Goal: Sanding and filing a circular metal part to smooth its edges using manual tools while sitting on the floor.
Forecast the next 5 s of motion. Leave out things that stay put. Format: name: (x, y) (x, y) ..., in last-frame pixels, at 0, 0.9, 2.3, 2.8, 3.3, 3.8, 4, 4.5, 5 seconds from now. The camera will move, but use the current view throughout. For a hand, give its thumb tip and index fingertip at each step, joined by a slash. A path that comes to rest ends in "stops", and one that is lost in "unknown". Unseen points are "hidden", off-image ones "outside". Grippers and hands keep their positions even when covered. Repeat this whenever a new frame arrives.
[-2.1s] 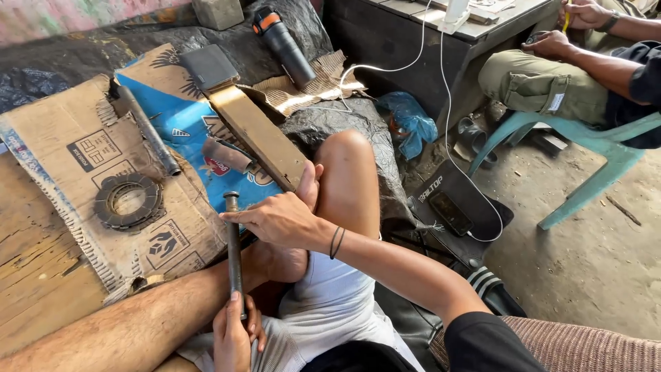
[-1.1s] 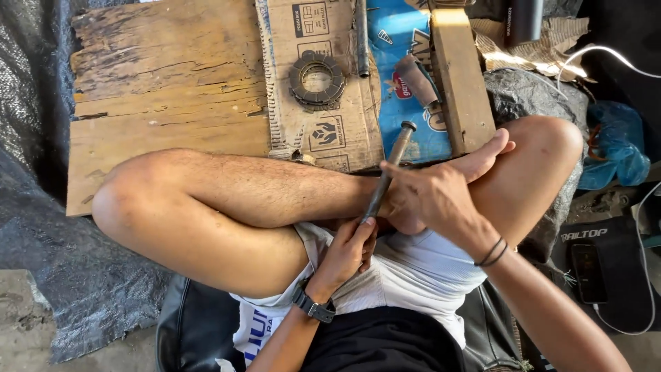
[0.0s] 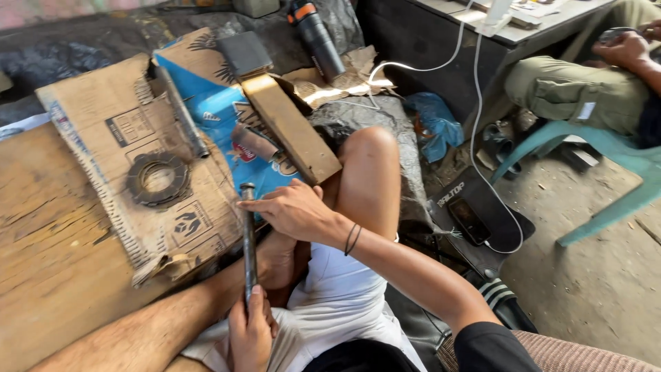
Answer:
left hand: (256, 290)/(268, 302) (241, 290)/(261, 295) (248, 288)/(265, 291) (258, 288)/(267, 293) (262, 286)/(263, 296) (267, 286)/(261, 294) stops
right hand: (268, 208)/(243, 189) (254, 210)/(236, 202) (254, 246)/(238, 237) (259, 228)/(243, 217) (251, 216)/(243, 210) (254, 222)/(247, 215) (256, 220)/(246, 212) (256, 216)/(249, 209) (257, 225)/(248, 219)

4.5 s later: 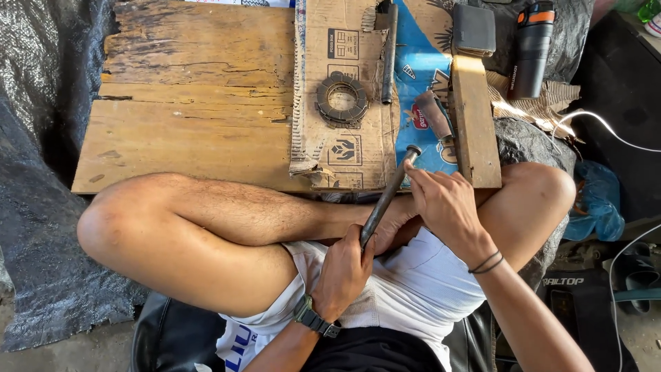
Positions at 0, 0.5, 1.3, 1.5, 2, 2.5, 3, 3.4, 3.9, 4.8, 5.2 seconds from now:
left hand: (372, 244)/(363, 241) (369, 245)/(362, 240) (370, 247)/(364, 207) (370, 246)/(365, 209) (371, 239)/(369, 205) (372, 236)/(369, 208) (370, 235)/(366, 209) (370, 235)/(367, 210) (368, 233)/(370, 220) (363, 231)/(372, 224) (361, 230)/(371, 222)
right hand: (410, 178)/(406, 168) (405, 186)/(398, 175) (404, 195)/(397, 177) (410, 176)/(403, 164) (408, 186)/(399, 180) (400, 198)/(391, 185) (401, 189)/(390, 182) (404, 192)/(393, 181) (404, 179)/(394, 172) (396, 180)/(385, 178) (406, 191)/(393, 176)

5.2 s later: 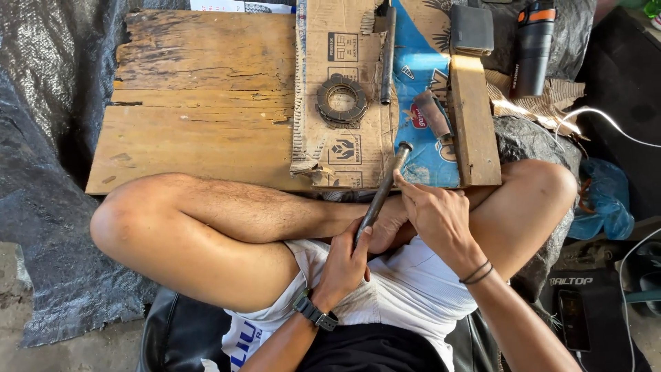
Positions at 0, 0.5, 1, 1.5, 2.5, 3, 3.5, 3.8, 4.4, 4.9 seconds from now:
metal rod with flanged end: (382, 192) (383, 192) (379, 191) (378, 189) (378, 165) (380, 146) (378, 146) (380, 151) (378, 153) (397, 151)
curled brown sandpaper piece: (432, 114) (432, 114) (432, 114) (432, 114) (428, 107) (440, 116) (437, 125) (436, 121) (439, 118) (352, 193)
left hand: (367, 230)/(377, 223) (363, 228)/(378, 223) (361, 226)/(379, 231) (354, 219)/(375, 237) (354, 192)/(367, 225) (366, 183)/(358, 182) (350, 171)/(327, 166) (345, 184)/(324, 177) (340, 184)/(329, 173) (314, 200)/(320, 164)
right hand: (410, 191)/(398, 177) (409, 177)/(396, 171) (404, 173)/(390, 163) (402, 167)/(390, 157) (423, 123)/(434, 108) (419, 140)/(443, 111) (422, 156)/(435, 133) (426, 148)/(436, 132) (456, 138)/(452, 142) (372, 207)/(373, 206)

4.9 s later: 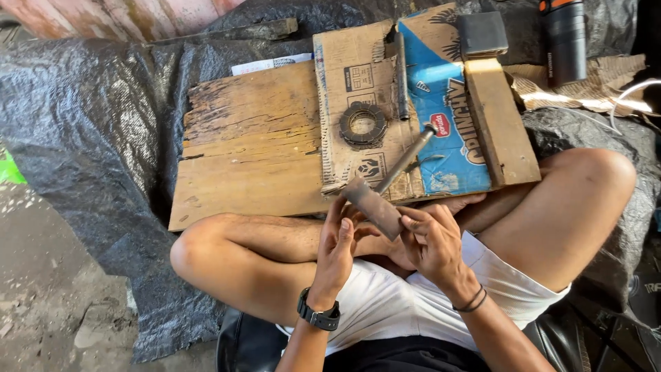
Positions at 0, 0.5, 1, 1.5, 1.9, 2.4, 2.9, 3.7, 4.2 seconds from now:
metal rod with flanged end: (404, 162) (404, 162) (404, 162) (404, 162) hidden hidden hidden (452, 237) (454, 137)
curled brown sandpaper piece: (373, 208) (367, 234) (379, 248) (383, 250) (380, 244) (353, 242) (345, 242) (339, 236) (339, 235)
left hand: (347, 217)/(352, 185) (354, 227)/(353, 203) (378, 232)/(381, 219) (390, 232)/(391, 225) (385, 229)/(382, 219) (355, 227)/(351, 218) (347, 228)/(344, 220) (333, 223)/(334, 216) (332, 221)/(335, 214)
right hand: (402, 219)/(403, 218) (401, 253)/(398, 236) (405, 224)/(395, 229) (407, 223)/(409, 237) (410, 224)/(411, 232) (468, 226)/(468, 227) (466, 226)/(487, 222) (480, 222)/(485, 201) (502, 86)/(498, 82)

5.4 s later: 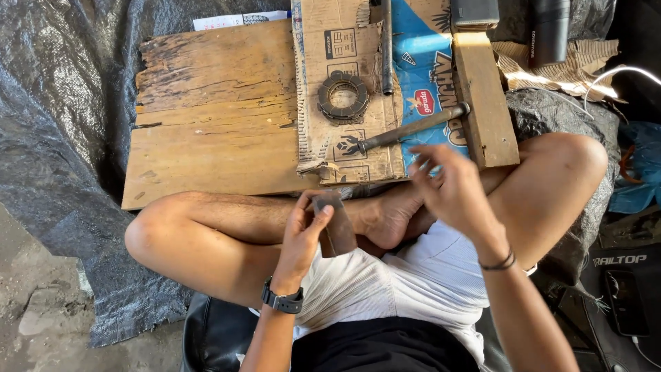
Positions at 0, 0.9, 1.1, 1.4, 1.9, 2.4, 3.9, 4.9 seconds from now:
curled brown sandpaper piece: (334, 224) (351, 238) (344, 234) (341, 231) (366, 225) (369, 226) (348, 255) (361, 260)
left hand: (335, 207)/(333, 195) (349, 222)/(338, 217) (341, 216)/(330, 214) (335, 210)/(325, 212) (348, 224)/(347, 206) (362, 229)/(362, 211) (358, 230)/(364, 242) (368, 218)/(364, 235)
right hand: (411, 168)/(408, 149) (373, 216)/(373, 223) (372, 231)/(360, 201) (364, 249)/(360, 216) (375, 207)/(388, 215) (375, 211)/(378, 200) (363, 230)/(377, 247) (370, 223)/(382, 237)

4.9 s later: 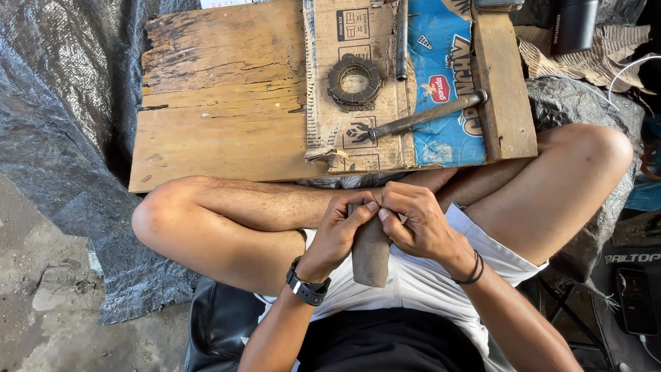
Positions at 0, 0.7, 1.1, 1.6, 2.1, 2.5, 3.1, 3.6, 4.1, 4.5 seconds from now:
curled brown sandpaper piece: (370, 246) (353, 231) (358, 231) (362, 229) (364, 222) (370, 214) (363, 222) stops
left hand: (378, 201)/(374, 219) (370, 203)/(368, 204) (374, 208)/(365, 222) (372, 197)/(364, 218) (377, 195)/(367, 211) (366, 211)/(368, 210) (363, 222)/(355, 216) (372, 215)/(366, 227) (374, 208)/(372, 221) (372, 210)/(365, 224)
right hand: (380, 207)/(392, 222) (378, 215)/(392, 230) (375, 216)/(392, 236) (381, 204)/(400, 222) (382, 217)/(398, 229) (383, 205)/(392, 226) (381, 215)/(400, 236) (375, 221)/(397, 238) (375, 229)/(393, 231) (378, 225)/(395, 240)

